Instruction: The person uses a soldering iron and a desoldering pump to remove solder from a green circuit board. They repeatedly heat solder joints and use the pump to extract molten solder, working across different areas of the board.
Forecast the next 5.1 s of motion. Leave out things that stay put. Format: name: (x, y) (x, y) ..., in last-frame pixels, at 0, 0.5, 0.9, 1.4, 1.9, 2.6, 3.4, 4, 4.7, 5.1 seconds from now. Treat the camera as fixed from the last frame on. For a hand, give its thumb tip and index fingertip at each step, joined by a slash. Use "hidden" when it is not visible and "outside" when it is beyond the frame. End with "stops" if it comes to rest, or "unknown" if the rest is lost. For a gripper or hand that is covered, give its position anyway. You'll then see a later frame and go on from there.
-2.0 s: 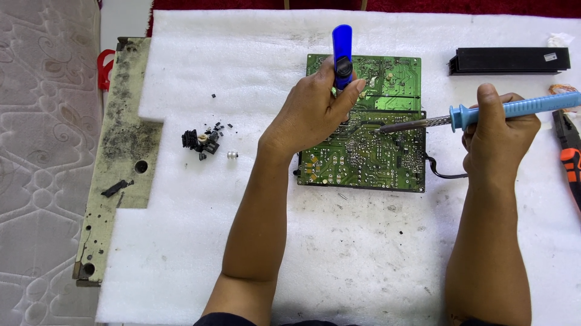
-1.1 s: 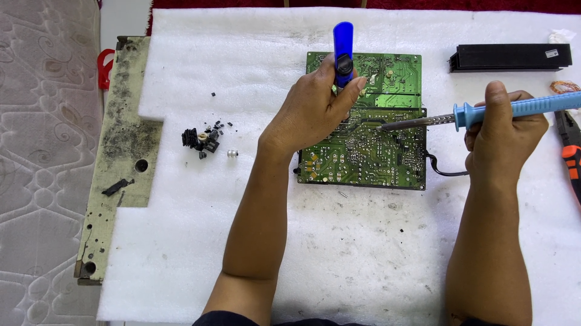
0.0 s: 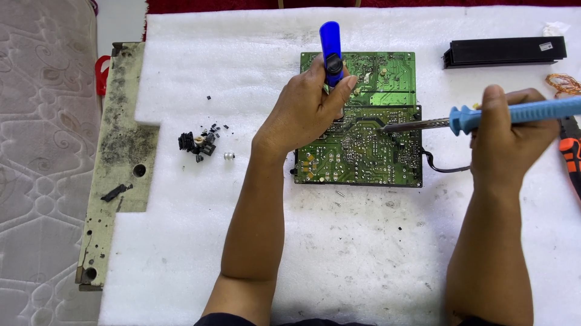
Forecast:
blue and silver desoldering pump: (334, 69) (334, 72) (335, 70) (334, 72) (335, 69) (334, 70) (335, 71) (334, 69) (331, 69) (310, 67)
light blue soldering iron: (479, 119) (470, 137) (468, 150) (460, 166) (455, 163) (455, 161) (443, 161) (447, 154) (456, 145) (446, 139)
left hand: (351, 81)/(346, 84) (352, 83)/(346, 86) (352, 83)/(346, 86) (351, 84)/(344, 86) (352, 83)/(344, 86) (352, 83)/(343, 86) (353, 83)/(343, 86) (352, 81)/(344, 86) (349, 80)/(345, 82) (329, 75)/(329, 76)
right hand: (492, 86)/(490, 112) (479, 106)/(489, 130) (468, 125)/(483, 143) (430, 167)/(453, 151) (426, 164)/(445, 148) (425, 164)/(445, 146) (415, 164)/(431, 149) (420, 148)/(438, 140) (441, 128)/(451, 132) (435, 118)/(445, 125)

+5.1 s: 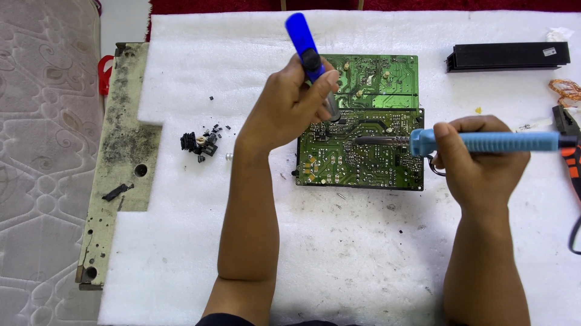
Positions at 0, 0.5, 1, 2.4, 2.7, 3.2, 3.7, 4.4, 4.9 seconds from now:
blue and silver desoldering pump: (314, 69) (316, 79) (353, 82) (356, 85) (357, 86) (358, 86) (360, 86) stops
light blue soldering iron: (449, 142) (479, 126) (472, 129) (456, 197) (455, 196) (455, 195) (460, 180) (458, 169) (462, 162)
left hand: (334, 77)/(333, 78) (333, 88)/(325, 93) (370, 95)/(364, 95) (371, 98)/(367, 100) (373, 98)/(368, 104) (374, 99)/(368, 101) (374, 100)/(371, 93) (377, 99)/(370, 97) (377, 98)/(373, 93)
right hand: (439, 122)/(449, 129) (490, 99)/(490, 117) (477, 103)/(480, 120) (452, 184)/(464, 183) (452, 183)/(462, 183) (453, 183)/(461, 182) (449, 161)/(460, 165) (459, 145)/(462, 163) (466, 141)/(467, 157)

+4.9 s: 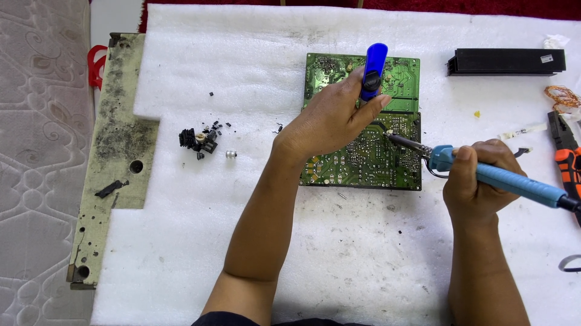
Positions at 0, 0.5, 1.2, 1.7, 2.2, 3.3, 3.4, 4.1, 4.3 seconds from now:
light blue soldering iron: (463, 165) (466, 163) (468, 151) (464, 143) (511, 63) (442, 50) (442, 50) (437, 50) (437, 49)
left hand: (385, 100)/(379, 94) (388, 102)/(376, 102) (387, 101)/(380, 100) (386, 100)/(378, 102) (382, 96)/(369, 105) (383, 98)/(376, 99) stops
right hand: (468, 144)/(468, 160) (473, 141)/(471, 159) (471, 128)/(476, 148) (462, 117)/(464, 140) (537, 14)/(527, 43) (430, 11)/(443, 41) (430, 11)/(444, 41) (428, 13)/(439, 41) (428, 14)/(438, 41)

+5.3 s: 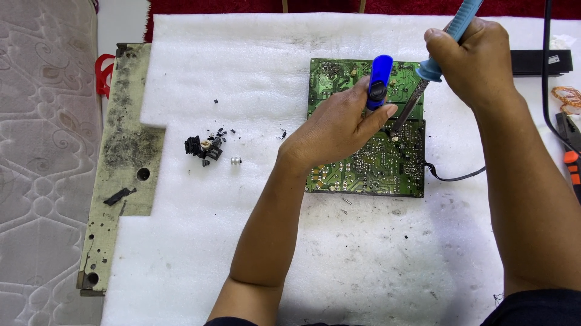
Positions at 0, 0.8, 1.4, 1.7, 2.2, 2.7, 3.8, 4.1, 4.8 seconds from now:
blue and silver desoldering pump: (377, 95) (384, 92) (387, 90) (387, 90) (383, 89) (381, 89) (389, 93) (391, 96) (394, 102)
light blue soldering iron: (436, 62) (435, 67) (431, 67) (431, 64) (428, 64) (462, 68) (436, 63) (426, 62) (433, 58)
left hand: (392, 109)/(384, 109) (404, 107)/(385, 109) (408, 107)/(388, 107) (408, 105)/(388, 106) (404, 105)/(386, 104) (403, 103)/(383, 106) (408, 111)/(389, 113) (409, 114)/(389, 115) (413, 122)/(395, 121)
right hand: (430, 32)/(439, 55) (427, 38)/(441, 58) (423, 40)/(437, 58) (425, 36)/(440, 56) (418, 36)/(427, 50) (457, 44)/(465, 66) (429, 33)/(446, 59) (413, 36)/(430, 59) (427, 28)/(436, 54)

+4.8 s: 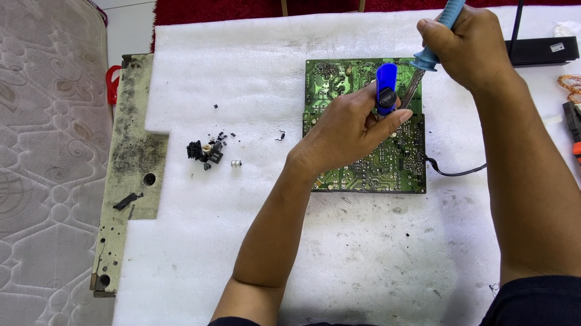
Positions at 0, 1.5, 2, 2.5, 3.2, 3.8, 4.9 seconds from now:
blue and silver desoldering pump: (386, 100) (329, 71) (312, 73) (321, 75) (322, 74) (333, 71) (354, 76)
light blue soldering iron: (429, 53) (501, 150) (496, 162) (477, 176) (473, 178) (464, 178) (463, 177)
left hand: (405, 118)/(389, 119) (332, 65)/(333, 41) (301, 56)/(311, 32) (330, 71)/(328, 52) (333, 70)/(330, 52) (346, 67)/(344, 46) (367, 79)/(361, 51)
right hand: (421, 23)/(432, 48) (518, 123)/(520, 136) (522, 140)/(509, 154) (479, 158)/(483, 162) (474, 162)/(479, 164) (465, 158)/(468, 168) (466, 158)/(466, 168)

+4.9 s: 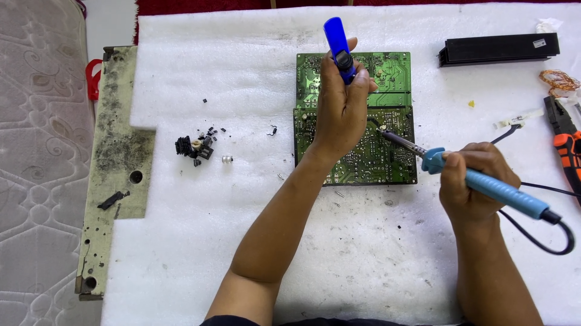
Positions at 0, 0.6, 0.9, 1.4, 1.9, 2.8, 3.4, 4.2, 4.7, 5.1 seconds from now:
blue and silver desoldering pump: (347, 71) (357, 71) (361, 71) (357, 72) (350, 70) (354, 76) (367, 79) (296, 68) (298, 71) (287, 79)
light blue soldering iron: (452, 170) (452, 172) (459, 165) (460, 164) (460, 168) (461, 166) (501, 160) (491, 160) stops
left hand: (360, 73)/(353, 45) (371, 76)/(365, 47) (376, 78)/(375, 54) (374, 79)/(365, 48) (365, 72)/(348, 37) (369, 77)/(356, 47) (383, 86)/(384, 64) (286, 44)/(300, 17) (280, 46)/(307, 28) (292, 58)/(296, 47)
right hand: (455, 151)/(456, 161) (456, 154)/(457, 166) (465, 146)/(461, 158) (467, 145)/(463, 155) (464, 149)/(460, 158) (466, 148)/(464, 155) (521, 146)/(509, 155) (524, 144)/(505, 154) (514, 144)/(499, 151) (516, 142)/(496, 152)

